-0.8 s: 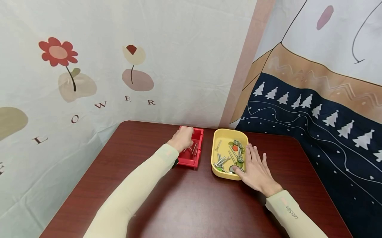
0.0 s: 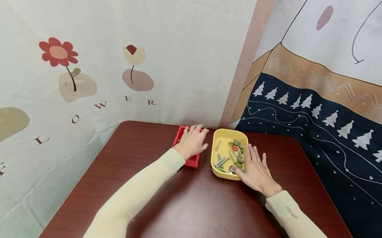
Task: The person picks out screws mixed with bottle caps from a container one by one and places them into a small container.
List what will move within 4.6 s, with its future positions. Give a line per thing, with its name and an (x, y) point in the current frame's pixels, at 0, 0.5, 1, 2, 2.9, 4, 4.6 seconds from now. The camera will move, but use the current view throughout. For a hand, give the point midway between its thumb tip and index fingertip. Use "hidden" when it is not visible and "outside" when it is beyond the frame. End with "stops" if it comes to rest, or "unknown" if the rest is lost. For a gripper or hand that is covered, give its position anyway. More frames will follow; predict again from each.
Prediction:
left hand: (203, 138) (218, 151) (223, 162) (227, 154) (227, 149) (224, 145) (215, 141)

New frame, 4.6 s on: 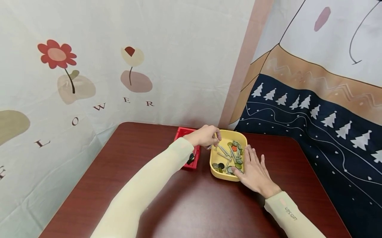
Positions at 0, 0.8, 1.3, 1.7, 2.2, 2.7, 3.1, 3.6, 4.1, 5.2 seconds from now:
silver screw: (215, 138) (194, 138) (187, 143) (188, 147) hidden hidden hidden hidden hidden hidden
left hand: (214, 142) (194, 138) (186, 140) (187, 141) (187, 139) (192, 135) (201, 134) (214, 139) (225, 149) (229, 156)

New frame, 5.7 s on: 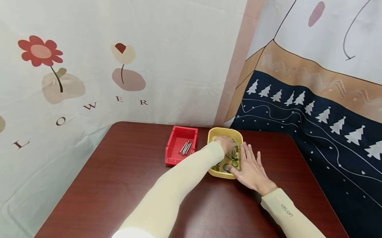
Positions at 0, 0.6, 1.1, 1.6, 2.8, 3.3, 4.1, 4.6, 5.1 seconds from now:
silver screw: hidden hidden hidden (224, 141) (200, 139) (187, 139) (182, 147) stops
left hand: (225, 150) (223, 148) (217, 148) (219, 147) (196, 136) (183, 136) (182, 145) (188, 136) (194, 136)

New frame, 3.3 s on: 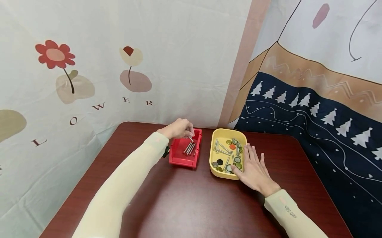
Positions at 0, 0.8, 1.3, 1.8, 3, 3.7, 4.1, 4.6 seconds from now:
silver screw: (191, 139) (186, 146) stops
left hand: (187, 136) (186, 145) (192, 137) (197, 137) (212, 142) (226, 147) (227, 152) (226, 154)

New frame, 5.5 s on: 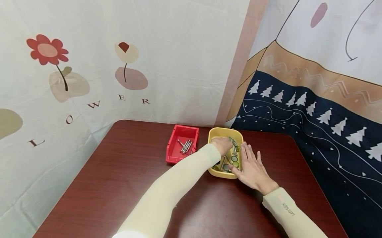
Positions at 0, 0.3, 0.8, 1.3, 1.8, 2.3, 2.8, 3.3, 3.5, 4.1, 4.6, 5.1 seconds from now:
silver screw: hidden hidden hidden hidden hidden (206, 134) (195, 134) (189, 132) (187, 132) (186, 139) (186, 145) (185, 146)

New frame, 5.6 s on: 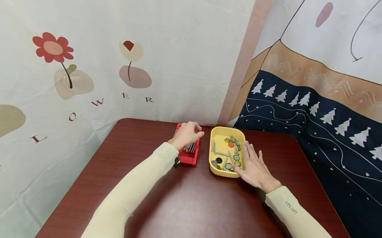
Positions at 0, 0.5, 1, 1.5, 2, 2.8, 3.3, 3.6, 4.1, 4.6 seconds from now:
silver screw: hidden hidden hidden hidden hidden hidden hidden hidden (224, 138) (215, 134)
left hand: (197, 132) (211, 133) (222, 140) (225, 142) (225, 143) (226, 145) (224, 143) (222, 143) (216, 139) (212, 136)

